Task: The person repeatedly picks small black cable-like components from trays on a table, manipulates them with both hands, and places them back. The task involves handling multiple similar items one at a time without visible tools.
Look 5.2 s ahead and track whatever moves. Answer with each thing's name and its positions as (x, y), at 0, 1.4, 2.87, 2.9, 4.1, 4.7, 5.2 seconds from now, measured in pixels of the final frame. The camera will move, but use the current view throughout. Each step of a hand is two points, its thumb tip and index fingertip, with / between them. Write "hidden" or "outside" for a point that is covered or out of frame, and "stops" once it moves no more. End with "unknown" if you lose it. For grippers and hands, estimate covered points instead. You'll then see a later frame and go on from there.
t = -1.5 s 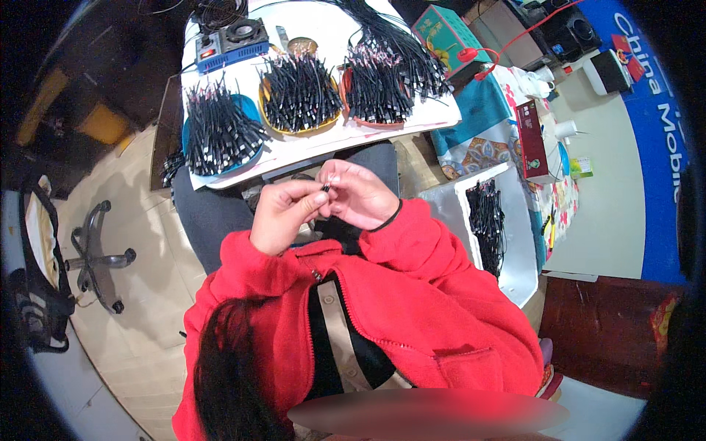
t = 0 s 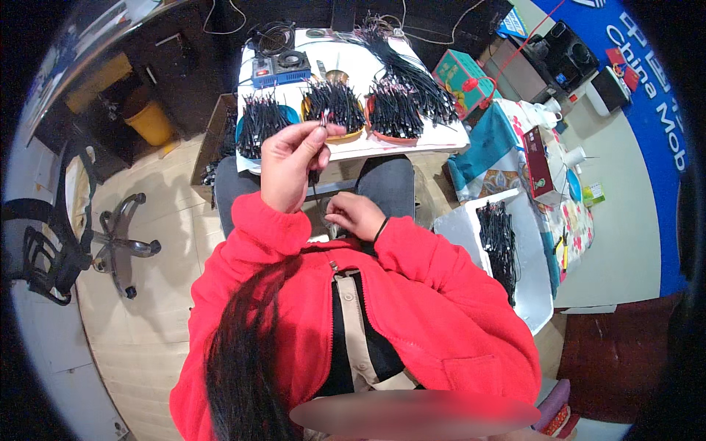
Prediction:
bunch of black cables with stripped ends: (317, 154) (338, 181) (346, 198) (346, 199) (338, 202) (352, 208) (348, 206)
left hand: (319, 130)/(331, 127) (334, 182)/(344, 184) (343, 198)/(354, 199) (343, 199)/(353, 200) (336, 205)/(342, 209) (344, 213)/(350, 207) (342, 210)/(345, 206)
right hand: (329, 217)/(331, 211) (352, 172)/(346, 174) (352, 182)/(342, 176) (351, 182)/(342, 175) (372, 183)/(371, 181) (361, 208)/(365, 205) (359, 208)/(363, 198)

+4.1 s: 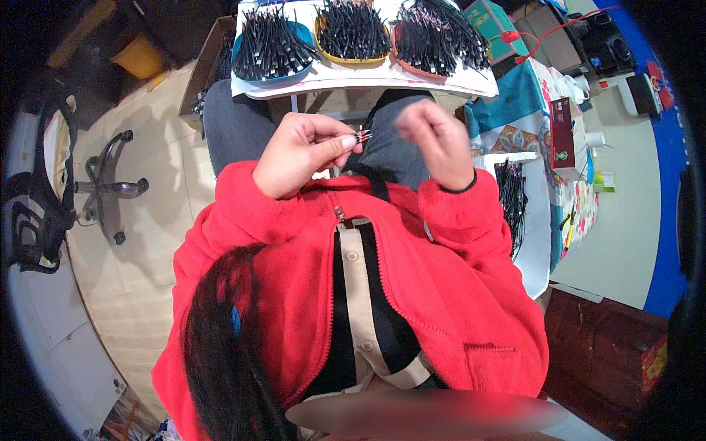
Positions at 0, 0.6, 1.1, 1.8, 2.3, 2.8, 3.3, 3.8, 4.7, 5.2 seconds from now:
bunch of black cables with stripped ends: (357, 138) (373, 146) (368, 143) (373, 149) (371, 167) (355, 148) (365, 158) (360, 150) (372, 112) (370, 87)
left hand: (354, 140)/(360, 146) (364, 152)/(371, 145) (360, 147)/(363, 143) (368, 154)/(372, 150) (363, 167)/(369, 172) (347, 145)/(357, 140) (358, 157)/(370, 153) (356, 149)/(364, 144) (365, 104)/(377, 114) (360, 91)/(372, 83)
right hand: (401, 120)/(399, 117) (384, 147)/(388, 144) (381, 147)/(389, 136) (385, 154)/(396, 142) (384, 167)/(385, 149) (399, 152)/(405, 136) (379, 160)/(386, 149) (385, 157)/(394, 138) (391, 116)/(398, 93) (383, 78)/(382, 80)

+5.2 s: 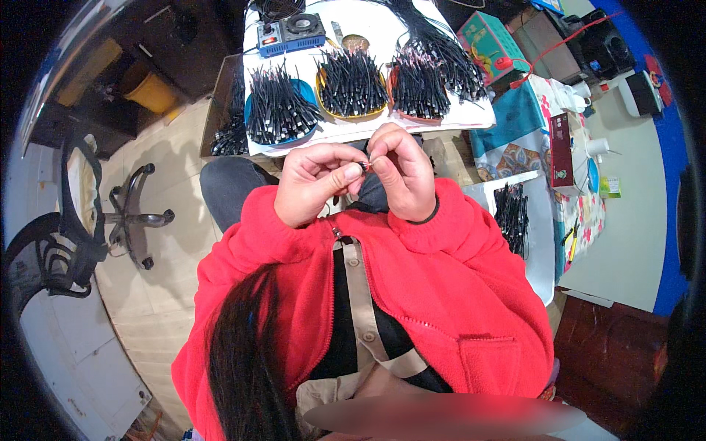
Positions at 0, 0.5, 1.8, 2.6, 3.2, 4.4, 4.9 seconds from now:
bunch of black cables with stripped ends: (363, 168) (327, 76) (350, 52) (290, 25) (287, 29) (500, 169) (534, 213)
left hand: (356, 171)/(366, 161) (319, 80)/(329, 77) (350, 49)/(349, 46) (291, 26)/(292, 22) (284, 30)/(285, 28) (433, 123)/(436, 100) (324, 156)/(330, 147)
right hand: (373, 162)/(374, 159) (373, 128)/(365, 127) (344, 179)/(347, 179) (342, 176)/(344, 177) (342, 174)/(348, 176) (482, 171)/(471, 173) (526, 217)/(531, 221)

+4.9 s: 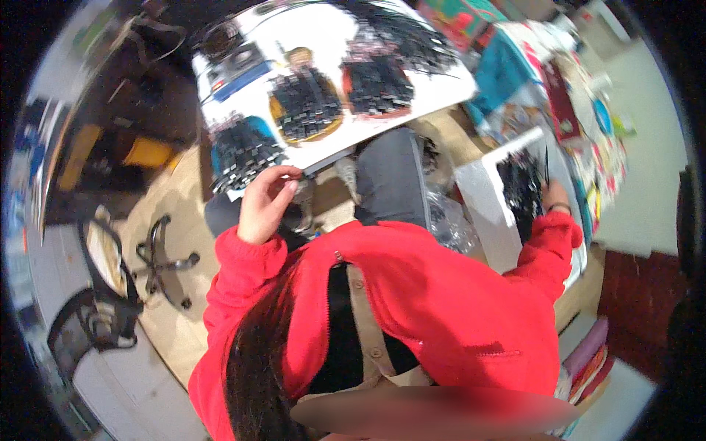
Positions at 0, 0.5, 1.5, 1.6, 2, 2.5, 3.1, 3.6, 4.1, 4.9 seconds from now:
short black cables with stripped ends: hidden hidden (262, 136) (265, 138) (263, 168) (269, 165) (279, 167) (275, 163) (269, 152) (291, 163)
short black connector cable: hidden hidden hidden hidden hidden hidden hidden (323, 91) (298, 152) (298, 165)
left hand: (294, 186)/(297, 174) (231, 168)/(232, 161) (219, 189)/(221, 181) (221, 187)/(223, 179) (250, 151)/(252, 140) (270, 169)/(281, 159) (275, 170)/(280, 162) (271, 165)/(278, 155) (264, 150)/(266, 138) (294, 168)/(296, 159)
right hand: (539, 181)/(547, 184) (385, 128)/(384, 124) (262, 146)/(280, 141) (263, 145)/(282, 142) (282, 198)/(296, 190) (272, 149)/(271, 144) (282, 148)/(281, 153) (318, 84)/(329, 81) (291, 123)/(294, 123) (297, 157)/(298, 152)

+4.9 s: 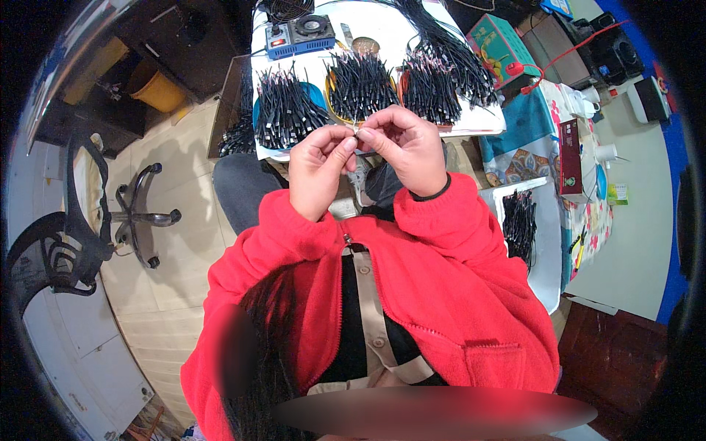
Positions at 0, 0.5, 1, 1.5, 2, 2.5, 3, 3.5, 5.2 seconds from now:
short black cables with stripped ends: (353, 137) (357, 139) (367, 151) (366, 138) (363, 123) (368, 155) (384, 176) (388, 184) (314, 148)
short black connector cable: hidden hidden hidden (435, 97) (401, 141) (382, 175) hidden hidden hidden
left hand: (353, 143)/(356, 135) (351, 140)/(360, 135) (365, 153)/(375, 150) (365, 141)/(372, 140) (363, 114)/(372, 109) (365, 156)/(373, 146) (378, 182)/(388, 179) (384, 188)/(392, 185) (311, 100)/(325, 93)
right hand: (365, 132)/(365, 128) (372, 133)/(367, 131) (380, 139)/(371, 140) (436, 91)/(446, 99) (401, 138)/(400, 141) (394, 172)/(394, 169) (407, 170)/(395, 170) (400, 175)/(393, 174) (345, 207)/(353, 200)

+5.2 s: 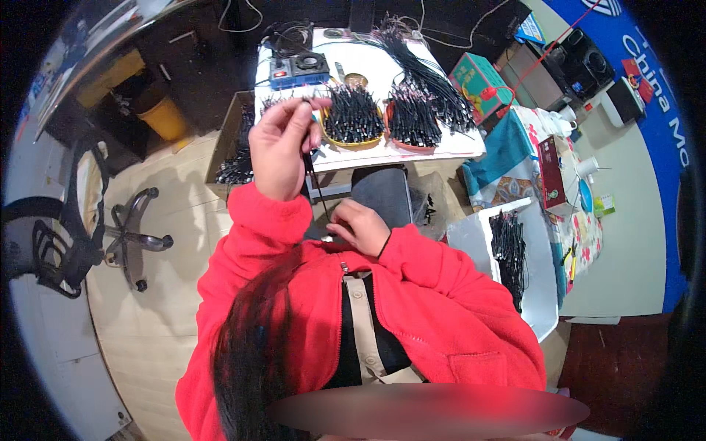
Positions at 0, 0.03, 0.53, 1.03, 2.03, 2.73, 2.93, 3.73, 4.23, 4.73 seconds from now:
short black cables with stripped ends: (309, 149) (307, 156) (351, 188) (365, 174) (378, 196) (376, 199) (375, 196) (368, 207) (375, 219) (372, 213)
long black cable: hidden hidden (372, 161) (387, 173) hidden hidden hidden hidden hidden hidden
left hand: (308, 107)/(320, 102) (307, 115)/(319, 110) (348, 181)/(361, 177) (363, 176)/(374, 176) (373, 199)/(384, 196) (374, 203)/(383, 197) (372, 201)/(379, 198) (363, 211)/(369, 214) (368, 220)/(371, 219) (366, 219)/(369, 213)
right hand: (335, 221)/(342, 214) (333, 225)/(340, 217) (390, 146)/(387, 140) (396, 166)/(392, 159) (396, 188)/(385, 178) (384, 186)/(375, 172) (398, 172)/(388, 183) (408, 184)/(405, 182) (384, 217)/(391, 209) (389, 214)/(391, 201)

